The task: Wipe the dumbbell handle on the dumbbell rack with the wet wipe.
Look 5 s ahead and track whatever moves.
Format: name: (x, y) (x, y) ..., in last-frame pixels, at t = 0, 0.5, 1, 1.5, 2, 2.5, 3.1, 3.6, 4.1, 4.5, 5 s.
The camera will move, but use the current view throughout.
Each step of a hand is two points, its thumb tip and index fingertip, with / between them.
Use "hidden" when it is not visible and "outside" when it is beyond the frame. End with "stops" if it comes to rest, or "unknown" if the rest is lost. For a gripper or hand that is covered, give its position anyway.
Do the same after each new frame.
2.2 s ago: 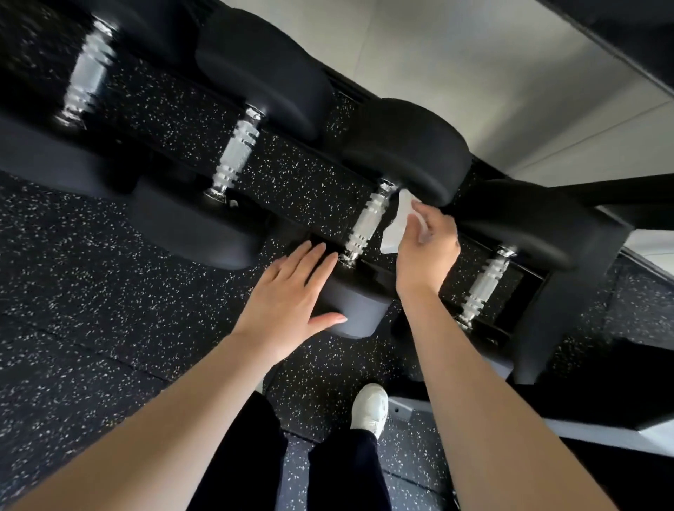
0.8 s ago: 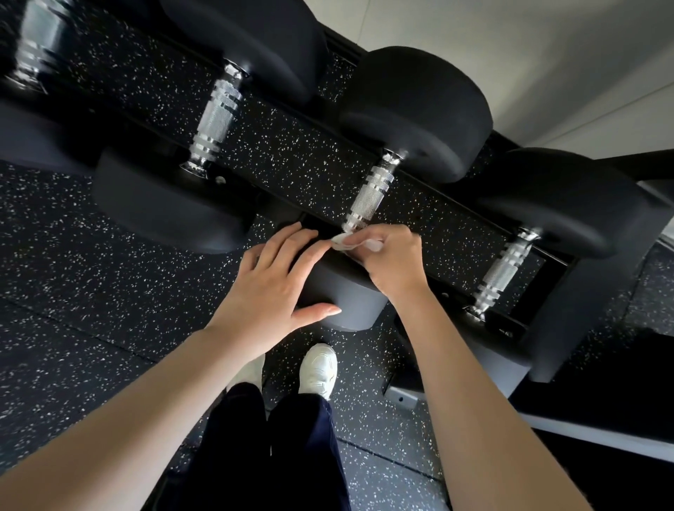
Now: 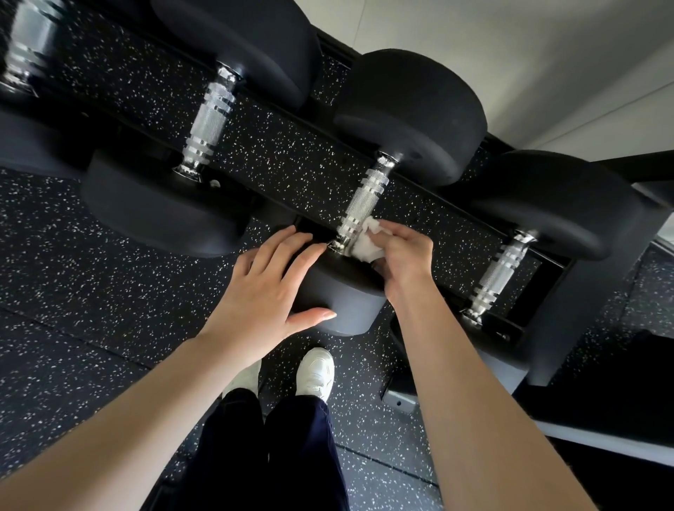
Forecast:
white wet wipe: (368, 241) (365, 246) (368, 247) (392, 193) (388, 197) (382, 166) (362, 172) (326, 231) (341, 210) (358, 173) (381, 169)
right hand: (363, 235)/(370, 225) (360, 235)/(366, 235) (363, 237)/(373, 231) (391, 179)/(405, 174) (388, 183)/(397, 182) (383, 161)/(385, 153) (364, 166)/(374, 153) (318, 231)/(323, 229) (343, 204)/(344, 195) (362, 169)/(362, 160) (388, 168)/(390, 161)

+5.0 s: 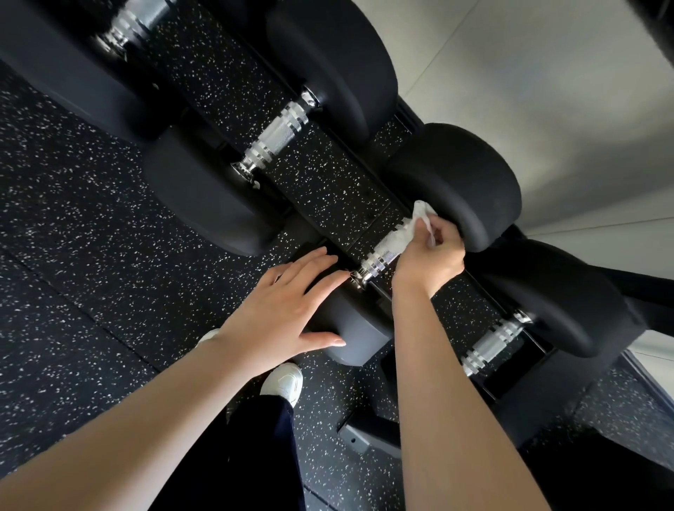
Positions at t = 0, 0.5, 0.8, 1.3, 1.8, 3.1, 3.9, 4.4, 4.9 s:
white wet wipe: (417, 221) (360, 195) (312, 144) (299, 107) (247, 156) (312, 125) (297, 147) (270, 178) (241, 151)
left hand: (344, 334)/(340, 271) (292, 258)/(284, 209) (230, 203)/(230, 152) (198, 198)/(218, 158) (199, 198)/(218, 157) (199, 200)/(216, 162) (200, 200)/(218, 159) (201, 199)/(218, 157) (198, 201)/(216, 153)
right hand: (424, 222)/(427, 217) (365, 186)/(367, 177) (320, 139)/(320, 125) (307, 121)/(309, 98) (260, 167)/(249, 150) (317, 124)/(324, 110) (287, 149)/(296, 134) (266, 181)/(272, 165) (240, 151)/(240, 145)

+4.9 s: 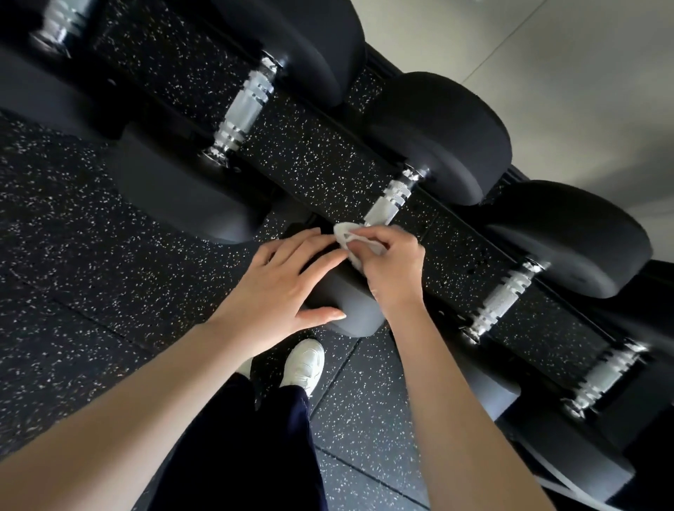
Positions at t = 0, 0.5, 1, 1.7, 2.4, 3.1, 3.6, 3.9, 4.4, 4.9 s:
white wet wipe: (354, 239) (346, 236) (353, 223) (364, 215) (367, 205) (404, 184) (396, 201) (330, 163) (256, 92) (265, 88)
left hand: (340, 308)/(337, 250) (337, 307)/(331, 243) (334, 305)/(328, 245) (339, 305)/(329, 246) (340, 305)/(330, 245) (340, 306)/(330, 245) (329, 293)/(313, 234) (240, 242)/(222, 173) (170, 210)/(173, 150) (170, 198)/(181, 156)
right hand: (353, 239)/(352, 233) (341, 232)/(342, 229) (356, 206)/(360, 227) (375, 206)/(367, 191) (370, 210)/(375, 193) (415, 191)/(416, 171) (393, 208)/(394, 197) (326, 166)/(327, 154) (260, 90)/(265, 80) (271, 101)/(272, 94)

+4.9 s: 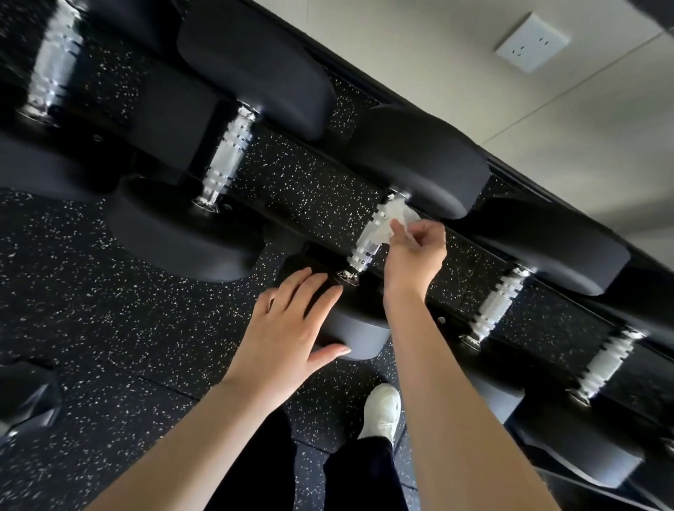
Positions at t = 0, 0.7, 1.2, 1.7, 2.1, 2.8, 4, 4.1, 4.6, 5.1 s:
white wet wipe: (394, 220) (395, 221) (400, 224) (399, 214) (353, 267) (370, 284) (399, 226) (399, 227) (383, 216) (380, 256)
right hand: (396, 227)/(407, 229) (411, 210)/(395, 217) (391, 223)/(400, 221) (395, 206)/(402, 205) (347, 269)/(347, 266) (362, 286)/(365, 276) (398, 221)/(405, 208) (396, 220)/(404, 208) (380, 228)/(386, 205) (378, 248)/(376, 238)

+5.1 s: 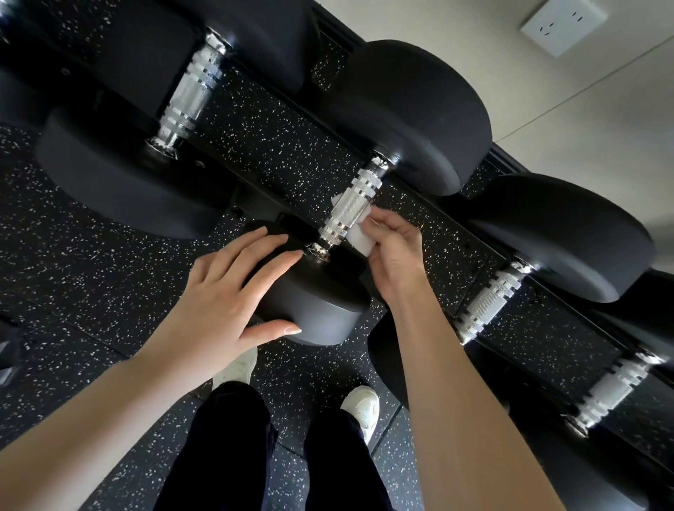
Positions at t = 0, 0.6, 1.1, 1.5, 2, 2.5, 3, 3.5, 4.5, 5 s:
white wet wipe: (359, 233) (345, 259) (346, 264) (320, 235) (317, 230) (332, 191) (368, 164) (365, 214) (203, 58) (204, 65)
left hand: (297, 321)/(294, 254) (297, 322)/(294, 254) (296, 321)/(294, 254) (294, 323)/(281, 238) (294, 323)/(280, 239) (290, 323)/(279, 237) (290, 322)/(280, 239) (272, 302)/(270, 227) (117, 167)/(108, 117) (107, 165)/(116, 129)
right hand: (358, 224)/(357, 211) (340, 247)/(343, 240) (337, 261)/(339, 254) (312, 239)/(308, 231) (303, 232)/(305, 223) (331, 188)/(329, 189) (359, 159)/(370, 148) (355, 198)/(361, 190) (199, 35)/(211, 37) (192, 55)/(204, 51)

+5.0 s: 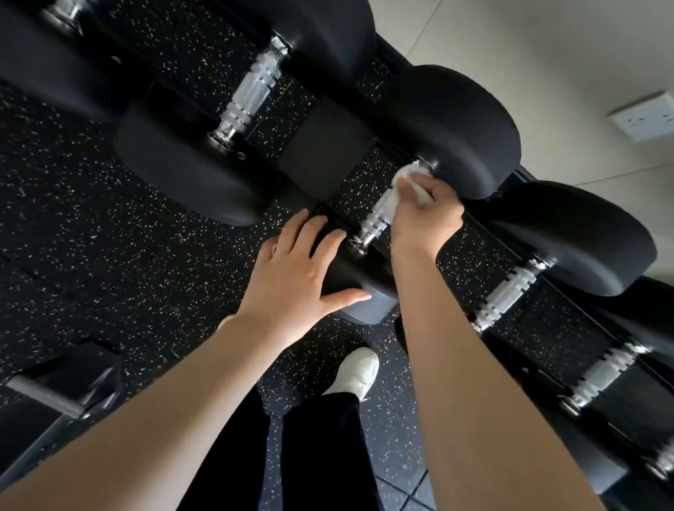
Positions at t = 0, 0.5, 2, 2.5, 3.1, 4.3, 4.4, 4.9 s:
white wet wipe: (411, 185) (373, 245) (417, 197) (412, 202) (382, 240) (362, 236) (360, 232) (351, 217)
right hand: (404, 178)/(410, 173) (364, 242)/(367, 239) (421, 186)/(428, 181) (403, 202)/(414, 183) (376, 244)/(378, 223) (364, 238)/(362, 232) (357, 233)/(359, 231) (347, 217)/(355, 221)

